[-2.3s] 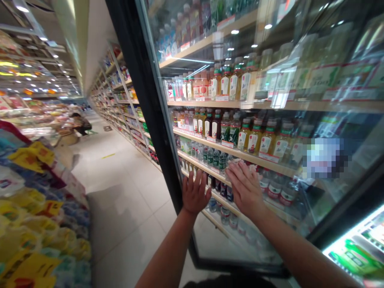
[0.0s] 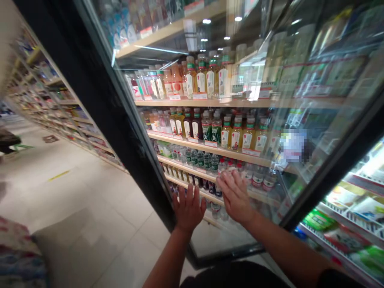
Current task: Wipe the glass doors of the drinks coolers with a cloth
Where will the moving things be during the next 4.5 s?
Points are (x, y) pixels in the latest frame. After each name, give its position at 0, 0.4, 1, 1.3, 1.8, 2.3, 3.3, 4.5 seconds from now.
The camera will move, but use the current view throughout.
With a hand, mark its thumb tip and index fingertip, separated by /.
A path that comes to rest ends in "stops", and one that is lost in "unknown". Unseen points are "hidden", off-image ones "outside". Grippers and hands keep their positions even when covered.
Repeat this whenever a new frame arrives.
crumpled whitish cleaning cloth: (227, 177) (192, 183) (185, 184) (189, 211) (190, 206) (194, 191) (202, 188) (244, 174)
left hand: (201, 196)/(199, 187) (206, 210)/(208, 201) (198, 195)/(190, 182) (196, 214)/(199, 200) (196, 214)/(199, 200) (203, 205)/(206, 191) (214, 204)/(214, 189) (203, 203)/(199, 192)
right hand: (229, 187)/(222, 175) (208, 200)/(206, 176) (227, 188)/(231, 178) (229, 189)/(233, 179) (230, 190)/(233, 180) (232, 192)/(232, 180) (234, 195)/(233, 181) (238, 189)/(239, 179)

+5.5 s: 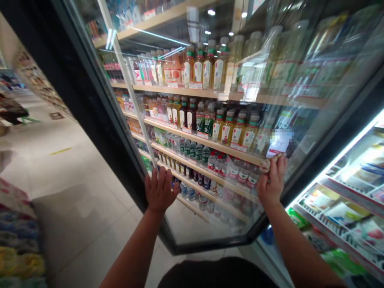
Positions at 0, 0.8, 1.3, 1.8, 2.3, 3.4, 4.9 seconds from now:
crumpled whitish cleaning cloth: (271, 164) (290, 174) (266, 168) (228, 171) (202, 173) (210, 165) (235, 152)
right hand: (264, 175)/(270, 161) (282, 184)/(297, 173) (252, 177)/(267, 166) (223, 180)/(223, 170) (200, 181)/(191, 169) (210, 177)/(199, 165) (230, 166)/(232, 152)

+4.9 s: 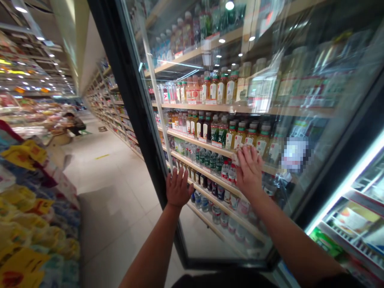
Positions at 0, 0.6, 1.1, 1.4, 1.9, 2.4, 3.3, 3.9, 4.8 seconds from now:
crumpled whitish cleaning cloth: (242, 156) (262, 169) (301, 161) (287, 162) (272, 152) (243, 156) (220, 157) (207, 160) (203, 128)
left hand: (192, 182)/(187, 171) (191, 182)/(186, 172) (191, 183)/(187, 172) (192, 183)/(187, 173) (192, 183)/(187, 173) (192, 184)/(187, 173) (192, 182)/(187, 171) (190, 159)/(183, 143) (191, 160)/(182, 145)
right hand: (239, 169)/(238, 155) (259, 175)/(263, 162) (291, 166)/(306, 153) (280, 166)/(293, 152) (264, 161)/(273, 146) (239, 167)/(239, 152) (219, 169)/(212, 155) (207, 173)/(195, 160) (205, 143)/(195, 123)

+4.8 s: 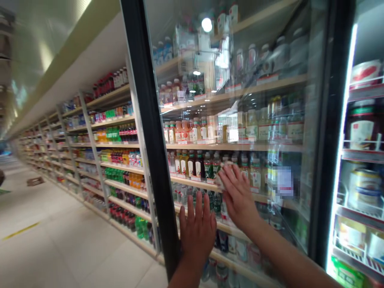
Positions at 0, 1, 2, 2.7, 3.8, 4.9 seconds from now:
crumpled whitish cleaning cloth: (227, 174) (230, 177) (238, 160) (243, 160) (236, 164) (270, 169)
right hand: (229, 190)/(222, 172) (232, 185)/(227, 168) (236, 176)/(233, 159) (242, 177)/(237, 161) (240, 173)/(232, 160) (268, 172)/(269, 156)

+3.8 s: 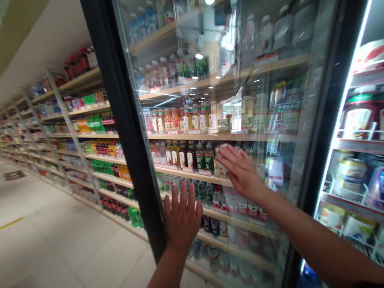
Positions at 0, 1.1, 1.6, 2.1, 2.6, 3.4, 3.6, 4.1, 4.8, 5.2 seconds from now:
crumpled whitish cleaning cloth: (227, 156) (263, 161) (304, 132) (301, 99) (251, 122) (208, 154) (196, 185) (202, 193) (195, 160) (202, 152)
left hand: (198, 199)/(192, 185) (197, 199)/(192, 186) (198, 199)/(193, 185) (200, 200)/(195, 186) (200, 200)/(195, 186) (198, 199)/(191, 189) (197, 201)/(203, 193) (211, 207)/(204, 190) (200, 170)/(204, 151) (206, 161)/(212, 143)
right hand: (231, 166)/(222, 152) (261, 163)/(263, 147) (296, 135)/(306, 123) (288, 109)/(294, 95) (251, 128)/(246, 111) (208, 170)/(193, 157) (203, 203)/(194, 184) (239, 165)/(240, 147) (242, 168)/(243, 153) (244, 169)/(245, 154)

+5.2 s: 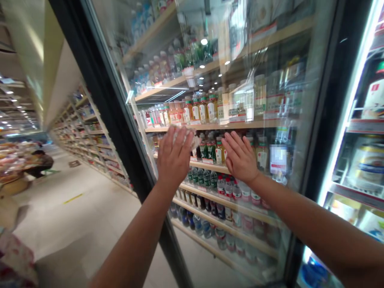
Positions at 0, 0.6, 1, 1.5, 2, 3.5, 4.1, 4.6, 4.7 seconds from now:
crumpled whitish cleaning cloth: (182, 139) (179, 113) (170, 126) (198, 170) (199, 192) (201, 168) (214, 168) (211, 166) (208, 167)
left hand: (187, 148)/(191, 131) (195, 133)/(199, 113) (190, 146)/(191, 126) (197, 178)/(206, 166) (202, 198)/(212, 188) (213, 179)/(212, 162) (197, 181)/(191, 164) (186, 170)/(175, 153) (185, 170)/(174, 152)
right hand: (228, 156)/(223, 140) (229, 158)/(223, 144) (228, 158)/(222, 145) (227, 160)/(219, 146) (226, 160)/(219, 147) (230, 163)/(224, 150) (221, 178)/(212, 170) (218, 179)/(206, 174) (215, 178)/(200, 176)

